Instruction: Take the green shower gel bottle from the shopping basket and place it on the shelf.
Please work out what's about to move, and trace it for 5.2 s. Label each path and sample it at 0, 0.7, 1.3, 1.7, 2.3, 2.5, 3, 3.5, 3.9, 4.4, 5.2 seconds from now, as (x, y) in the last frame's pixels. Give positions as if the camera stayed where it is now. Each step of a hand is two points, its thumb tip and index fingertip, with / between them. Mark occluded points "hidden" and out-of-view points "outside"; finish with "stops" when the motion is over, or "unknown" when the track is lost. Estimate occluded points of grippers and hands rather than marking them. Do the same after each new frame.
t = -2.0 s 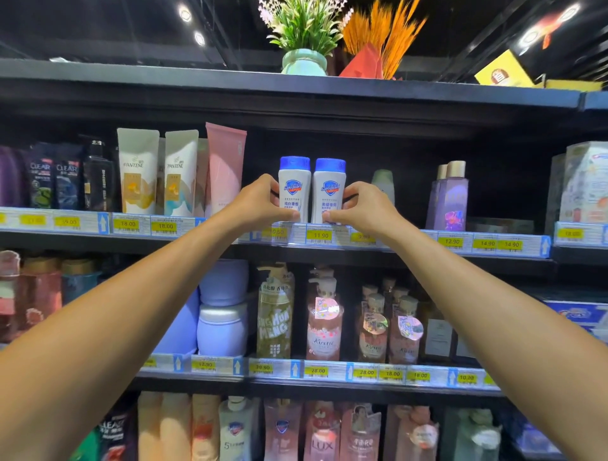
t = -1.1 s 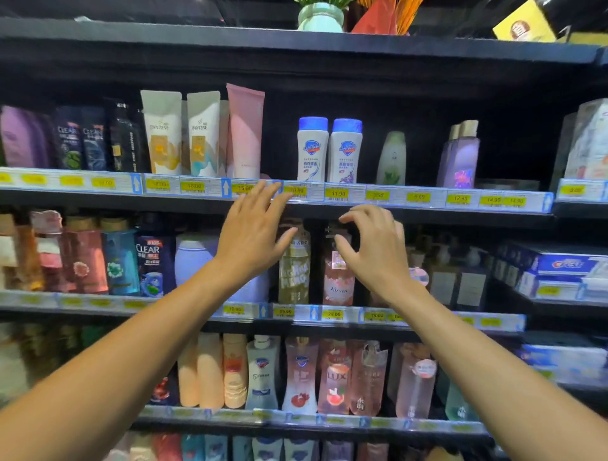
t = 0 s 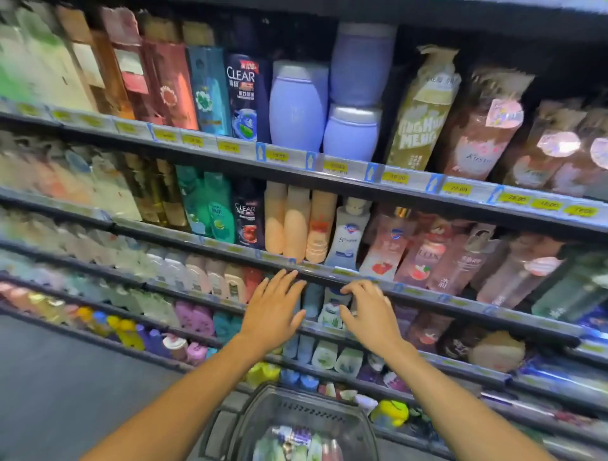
green-capped shower gel bottle with blue-green label: hidden outside outside outside outside outside outside outside (272, 446) (259, 385) (330, 184)
green-capped shower gel bottle with yellow-green label: hidden (312, 458) (312, 458) (312, 458) outside outside outside (319, 457) (313, 444) (309, 383) (405, 191)
left hand: (304, 311)/(300, 282) (277, 442)/(272, 414) outside/(281, 458) outside outside outside outside outside (276, 454)/(263, 448) (258, 402)/(252, 386) (326, 204)/(318, 178)
right hand: (341, 306)/(343, 292) (329, 424)/(329, 425) outside/(323, 443) outside outside outside outside outside (312, 460)/(314, 455) (306, 410)/(307, 386) (391, 219)/(401, 188)

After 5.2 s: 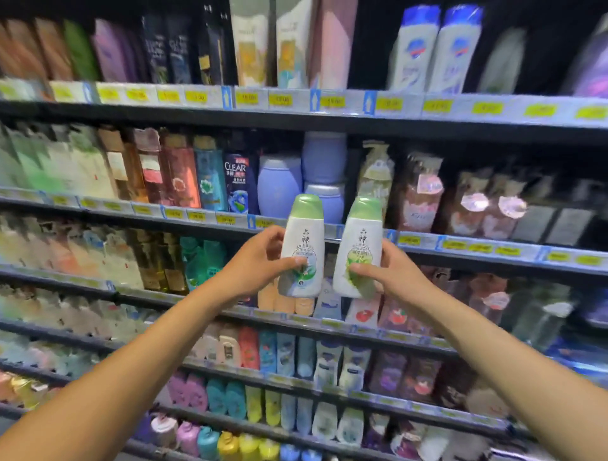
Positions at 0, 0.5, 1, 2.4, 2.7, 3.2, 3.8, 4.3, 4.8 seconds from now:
green-capped shower gel bottle with blue-green label: (302, 247) (385, 146) (443, 106) (428, 98) (430, 96) (431, 96) (431, 97) (434, 95) (435, 92)
green-capped shower gel bottle with yellow-green label: (359, 248) (455, 144) (538, 101) (544, 50) (549, 46) (544, 48) (537, 50) stops
left hand: (300, 262)/(293, 243) (390, 158)/(379, 142) (461, 109)/(447, 94) (446, 99)/(432, 86) (448, 96)/(434, 84) (445, 96)/(435, 83) (447, 98)/(435, 83) (449, 96)/(439, 80) (450, 93)/(439, 78)
right hand: (351, 270)/(355, 246) (442, 157)/(435, 141) (528, 103)/(508, 100) (529, 69)/(531, 59) (524, 75)/(569, 10) (516, 97)/(546, 61) (507, 100)/(533, 83) (505, 100)/(531, 84) (505, 106)/(530, 85)

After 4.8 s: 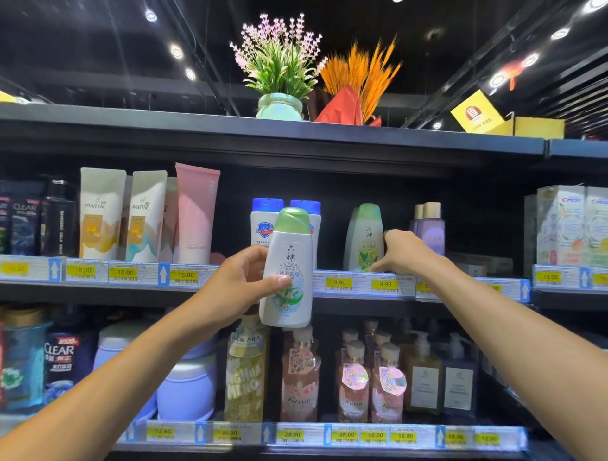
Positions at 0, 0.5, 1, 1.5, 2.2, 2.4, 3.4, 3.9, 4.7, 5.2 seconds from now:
green-capped shower gel bottle with blue-green label: (288, 268) (309, 240) (351, 205) (343, 233) stops
green-capped shower gel bottle with yellow-green label: (367, 238) (379, 239) stops
left hand: (288, 280)/(285, 259) (311, 252)/(306, 234) (353, 223)/(348, 204) (345, 229)/(348, 176) (346, 255)/(346, 189) (346, 255)/(346, 190) (328, 254)/(337, 245) (331, 278)/(349, 262) (327, 282)/(342, 267) (332, 281)/(348, 264)
right hand: (366, 271)/(382, 253) (376, 254)/(392, 234) (368, 212)/(366, 190) (352, 238)/(350, 225) (354, 251)/(349, 235) (352, 255)/(349, 239) (374, 238)/(392, 223) (375, 257)/(385, 257) (384, 256)/(385, 255) (375, 258)/(382, 253)

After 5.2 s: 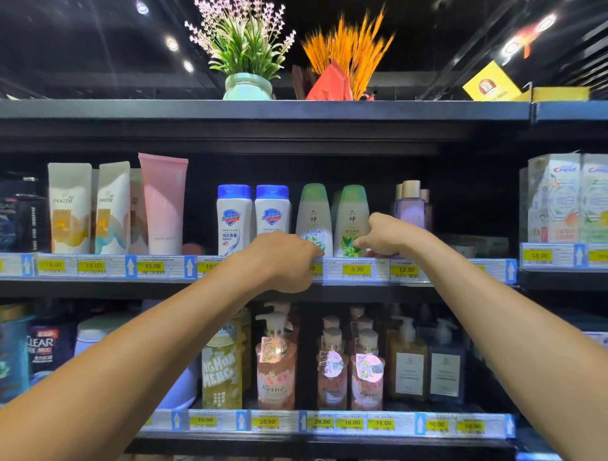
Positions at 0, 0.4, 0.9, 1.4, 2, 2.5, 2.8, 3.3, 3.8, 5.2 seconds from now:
left hand: (299, 268)/(321, 250) (300, 267)/(335, 243) (306, 262)/(314, 252) (283, 280)/(306, 254) (233, 342)/(250, 315) outside outside outside outside outside
right hand: (351, 242)/(361, 237) (353, 242)/(362, 238) (353, 244)/(362, 241) (309, 234)/(331, 260) (285, 291)/(283, 290) outside outside outside outside outside

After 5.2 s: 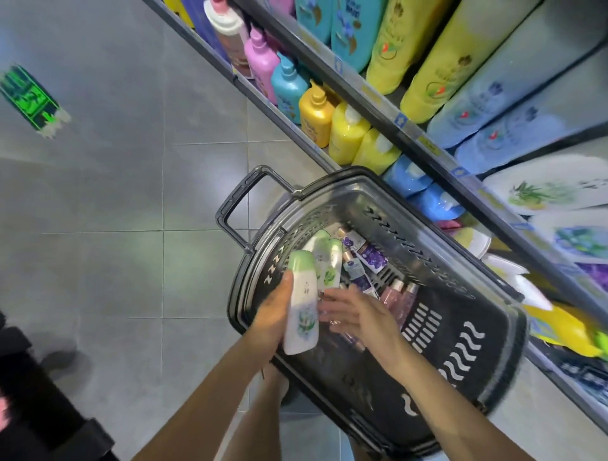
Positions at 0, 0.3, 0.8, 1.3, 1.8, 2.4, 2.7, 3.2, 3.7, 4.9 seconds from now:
green-capped shower gel bottle with blue-green label: (301, 303) (258, 276) (244, 268) (249, 273) (202, 277) hidden hidden hidden hidden hidden
green-capped shower gel bottle with yellow-green label: (331, 265) (331, 265) (322, 263) (344, 274) (373, 296) hidden hidden hidden hidden hidden
left hand: (296, 267)/(313, 286) (233, 247)/(268, 258) (220, 243)/(256, 251) (222, 243)/(260, 255) (151, 198)/(234, 247) unknown
right hand: (351, 289)/(327, 295) (338, 275)/(329, 281) (302, 265)/(324, 268) (338, 270)/(350, 270) (372, 288)/(374, 283) unknown

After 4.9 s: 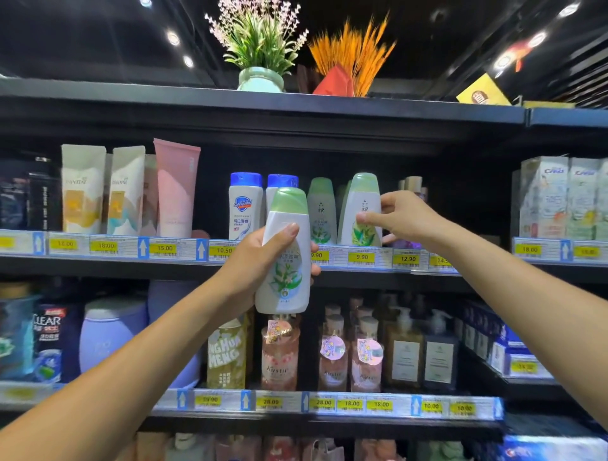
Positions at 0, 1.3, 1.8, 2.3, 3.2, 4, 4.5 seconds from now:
green-capped shower gel bottle with blue-green label: (285, 252) (280, 258) (278, 258) (290, 245) (329, 195) (322, 209) (322, 210)
left hand: (298, 227)/(308, 244) (292, 234)/(300, 245) (293, 233)/(298, 242) (306, 223)/(311, 231) (304, 212)/(303, 192) (317, 248)/(318, 221) (317, 251)/(313, 228)
right hand: (359, 214)/(359, 210) (357, 241)/(372, 219) (357, 240)/(371, 220) (349, 191)/(354, 186) (330, 172)/(329, 155) (320, 193)/(330, 172) (319, 228)/(338, 209)

